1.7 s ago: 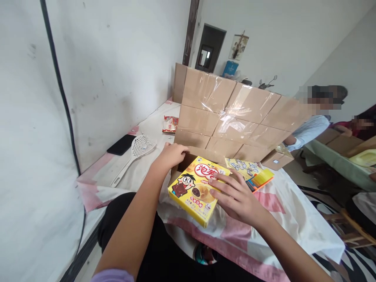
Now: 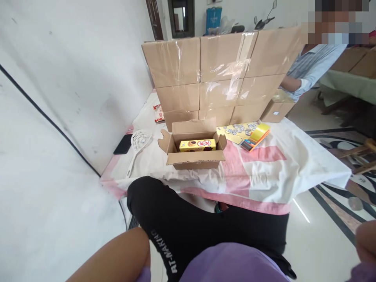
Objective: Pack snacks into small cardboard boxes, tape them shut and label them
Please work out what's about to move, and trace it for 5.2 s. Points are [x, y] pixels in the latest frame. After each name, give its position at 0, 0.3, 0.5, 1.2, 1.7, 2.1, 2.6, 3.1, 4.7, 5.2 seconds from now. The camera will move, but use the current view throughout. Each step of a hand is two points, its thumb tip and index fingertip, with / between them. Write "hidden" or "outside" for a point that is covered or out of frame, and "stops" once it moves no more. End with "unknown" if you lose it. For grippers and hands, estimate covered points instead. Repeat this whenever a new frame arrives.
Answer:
small oblong cardboard box: [194, 149] [194, 149] [194, 149] [196, 148] [194, 149] [198, 148] [196, 147] [198, 145] [201, 139] [198, 141]
orange tape dispenser with yellow roll: [256, 138] [256, 138] [256, 138] [256, 138] [256, 138] [256, 138] [256, 138] [255, 136] [255, 136] [241, 154]

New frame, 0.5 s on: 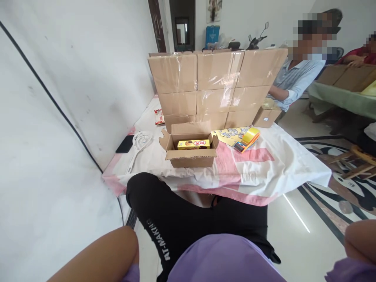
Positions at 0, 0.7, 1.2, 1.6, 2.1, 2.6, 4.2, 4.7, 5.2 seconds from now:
small oblong cardboard box: [190, 148] [192, 148] [190, 149] [194, 148] [193, 147] [194, 145] [196, 140] [194, 141] [194, 141]
orange tape dispenser with yellow roll: [247, 140] [247, 140] [247, 140] [247, 140] [247, 140] [246, 139] [245, 138] [231, 152] [227, 158]

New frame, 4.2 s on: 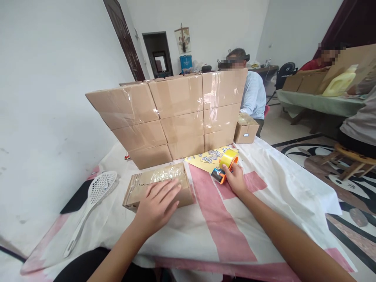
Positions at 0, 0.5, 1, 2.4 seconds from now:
small oblong cardboard box: [159, 186] [153, 191] stops
orange tape dispenser with yellow roll: [226, 166] [207, 198] [205, 201] hidden
left hand: [175, 200]/[182, 189] [203, 231]/[202, 210] [203, 227]/[204, 211] [193, 214]/[196, 206]
right hand: [222, 164]/[222, 166] [211, 206]/[204, 200] [208, 198]/[201, 193] unknown

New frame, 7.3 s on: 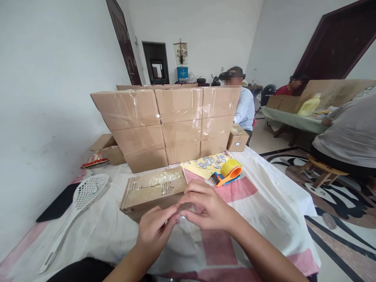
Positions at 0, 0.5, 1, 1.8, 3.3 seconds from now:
strip of clear tape: [185, 208] [185, 199] [83, 278] [133, 183] [137, 190]
left hand: [177, 214]/[181, 207] [177, 206]/[179, 197] [172, 208]/[182, 210] [193, 232]/[193, 243] [196, 248]/[185, 243]
right hand: [180, 213]/[178, 206] [190, 206]/[192, 211] [86, 241]/[102, 244] [129, 174]/[133, 178] [133, 185]/[133, 176]

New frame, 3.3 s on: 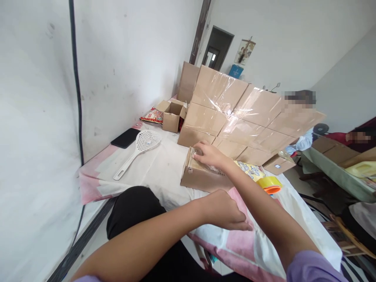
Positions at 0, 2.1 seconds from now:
left hand: [252, 231]/[232, 222] [231, 225]/[223, 223]

